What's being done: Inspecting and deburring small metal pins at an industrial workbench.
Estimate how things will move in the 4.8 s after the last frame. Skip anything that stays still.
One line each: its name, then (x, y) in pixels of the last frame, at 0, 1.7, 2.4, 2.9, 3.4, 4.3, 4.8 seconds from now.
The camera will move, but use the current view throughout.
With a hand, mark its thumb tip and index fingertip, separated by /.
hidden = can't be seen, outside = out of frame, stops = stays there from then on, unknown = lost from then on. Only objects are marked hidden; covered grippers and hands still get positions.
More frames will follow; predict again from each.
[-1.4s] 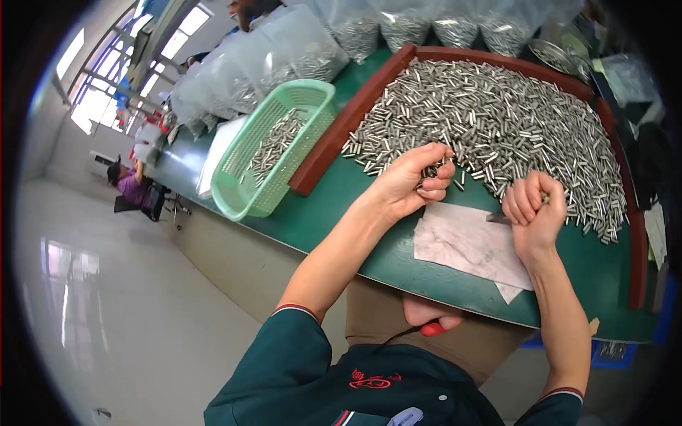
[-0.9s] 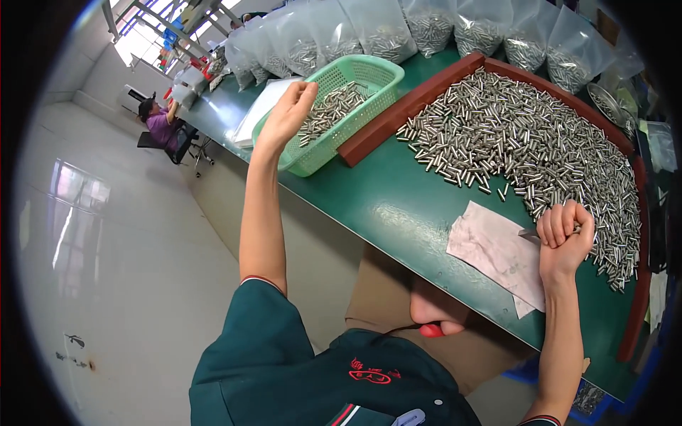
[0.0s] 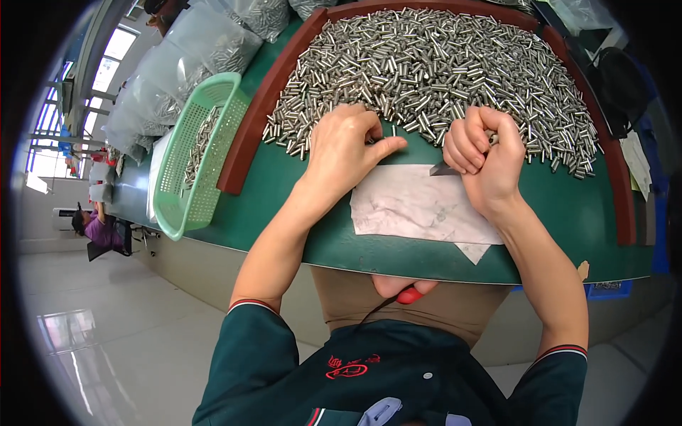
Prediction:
left hand: (393, 144)/(368, 137) (387, 123)/(398, 122) (394, 137)/(395, 131) (397, 146)/(394, 141) (401, 141)/(397, 137) (410, 177)/(404, 172) (410, 176)/(404, 172)

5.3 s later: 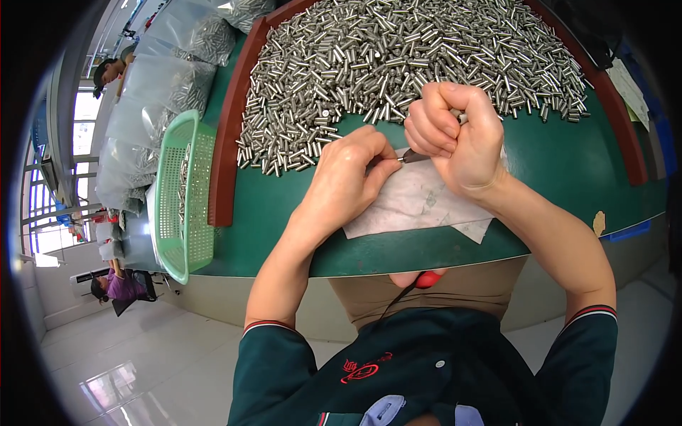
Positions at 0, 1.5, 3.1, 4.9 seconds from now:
left hand: (390, 165)/(382, 163) (343, 147)/(335, 138) (375, 133)/(378, 125) (340, 115)/(352, 124)

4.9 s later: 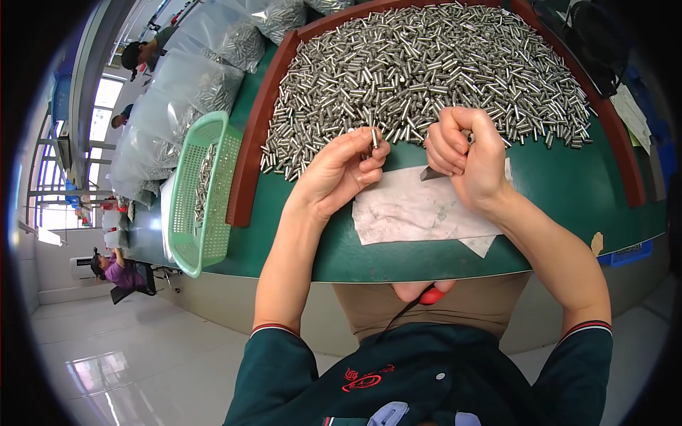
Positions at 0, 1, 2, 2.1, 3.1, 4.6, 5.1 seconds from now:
metal deburring blade tool: hidden hidden (586, 33) (586, 34) (589, 35) (442, 157) (435, 176)
small metal pin: hidden hidden hidden hidden hidden (368, 125) (378, 136)
left hand: (366, 132)/(375, 142) (370, 145)/(370, 141) (388, 161)/(392, 153) (387, 161)/(391, 155) unknown

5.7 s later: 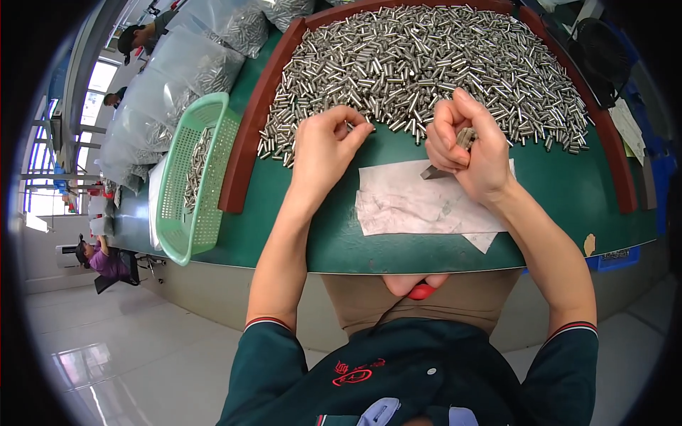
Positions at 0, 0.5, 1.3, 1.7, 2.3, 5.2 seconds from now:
left hand: (363, 126)/(355, 129) (383, 138)/(379, 138) (388, 134)/(401, 134) (372, 113)/(371, 132) (397, 141)/(390, 135) (361, 108)/(379, 123)

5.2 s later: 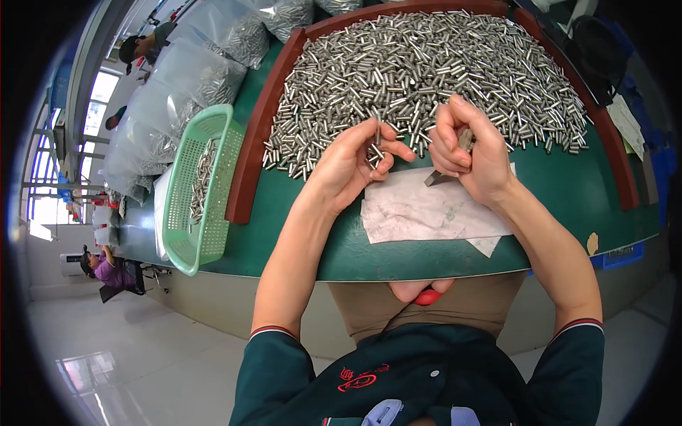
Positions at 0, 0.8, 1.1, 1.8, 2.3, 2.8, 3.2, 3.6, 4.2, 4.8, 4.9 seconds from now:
metal deburring blade tool: hidden (443, 173) (448, 171) (451, 160) (451, 165) (473, 148) (472, 169) (472, 188) (455, 177) (457, 168) (458, 168)
left hand: (372, 119)/(390, 134) (142, 260)/(137, 235) (170, 345)/(150, 330) (205, 355)/(177, 349) (183, 370)/(183, 342) (202, 299)/(167, 290) (404, 149)/(413, 141) (406, 162)/(415, 155) (414, 160)/(412, 155) (422, 182)/(417, 178) (422, 182)/(417, 178)

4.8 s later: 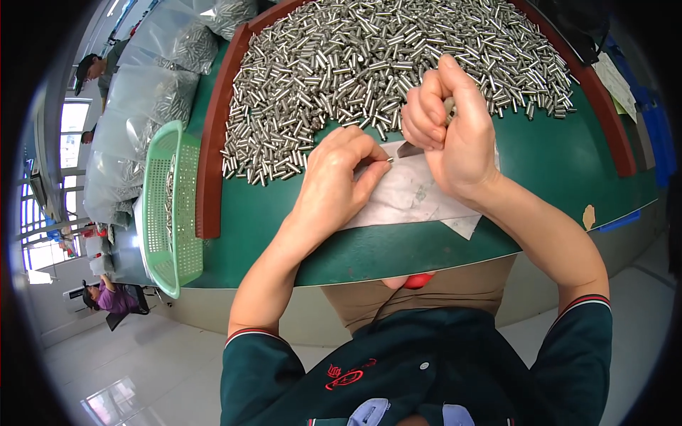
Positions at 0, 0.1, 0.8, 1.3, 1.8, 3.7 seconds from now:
left hand: (380, 167)/(374, 163) (380, 167)/(374, 163) (380, 167)/(376, 164) (380, 167)/(376, 164) (380, 167)/(376, 164) (349, 129)/(343, 123)
right hand: (444, 60)/(445, 118) (441, 58)/(442, 119) (443, 59)/(453, 126) (444, 61)/(454, 127) (439, 64)/(452, 130) (429, 69)/(451, 124)

